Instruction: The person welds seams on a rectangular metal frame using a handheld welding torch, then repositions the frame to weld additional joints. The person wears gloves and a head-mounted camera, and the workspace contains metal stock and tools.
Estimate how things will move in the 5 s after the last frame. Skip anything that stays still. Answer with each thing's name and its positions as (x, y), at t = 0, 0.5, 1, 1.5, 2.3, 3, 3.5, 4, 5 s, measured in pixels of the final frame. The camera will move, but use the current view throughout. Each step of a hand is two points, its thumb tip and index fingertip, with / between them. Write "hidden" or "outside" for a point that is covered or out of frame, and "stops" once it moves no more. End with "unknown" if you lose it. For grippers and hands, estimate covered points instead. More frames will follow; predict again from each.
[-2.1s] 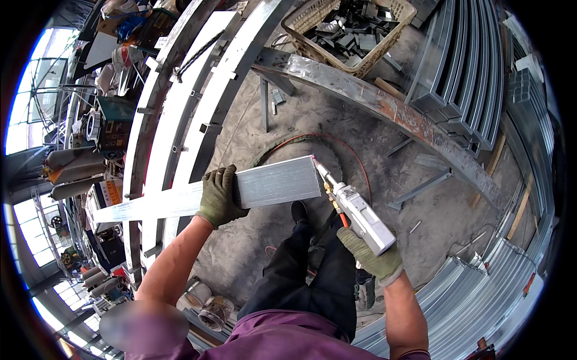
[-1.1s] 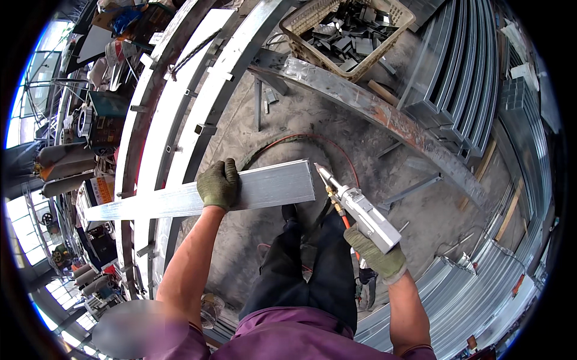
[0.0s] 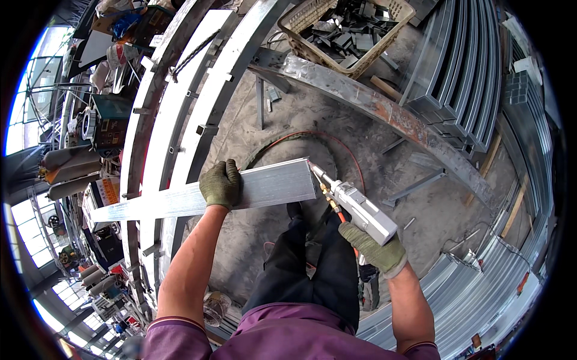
silver handheld welding torch: (359, 209) (359, 208) (362, 208) (397, 209) (424, 175) (425, 177) (430, 177) (422, 171) (423, 176)
right hand: (343, 232)/(346, 208) (345, 231)/(348, 208) (348, 231)/(350, 209) (388, 226)/(393, 219) (409, 185)/(414, 183) (410, 188)/(415, 186) (413, 184)/(417, 180) (406, 181)/(411, 179) (407, 186)/(412, 183)

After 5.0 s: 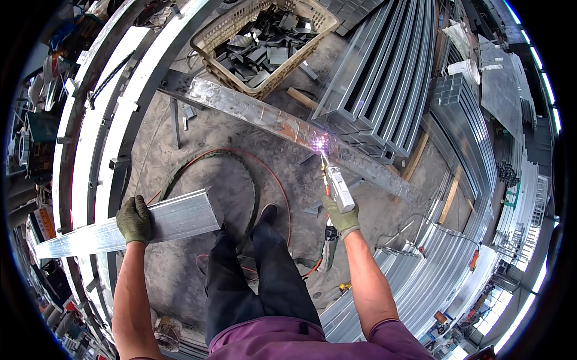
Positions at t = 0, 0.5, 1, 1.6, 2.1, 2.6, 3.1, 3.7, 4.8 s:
silver handheld welding torch: (339, 187) (340, 189) (347, 192) (354, 272) (423, 268) (302, 229) (281, 238) (273, 242) (265, 242)
left hand: (139, 197)/(139, 206) (139, 196)/(140, 206) (140, 196)/(141, 201) (148, 192)/(146, 200) (146, 188)/(145, 197) (147, 188)/(145, 198) (149, 190)/(147, 200) (145, 194)/(145, 201) (144, 194)/(143, 202)
right hand: (322, 199)/(328, 195) (322, 200)/(328, 197) (330, 206)/(334, 208) (348, 284)/(352, 267) (419, 281)/(425, 276) (302, 249)/(304, 230) (270, 264)/(271, 249) (257, 262)/(259, 255) (251, 265)/(253, 251)

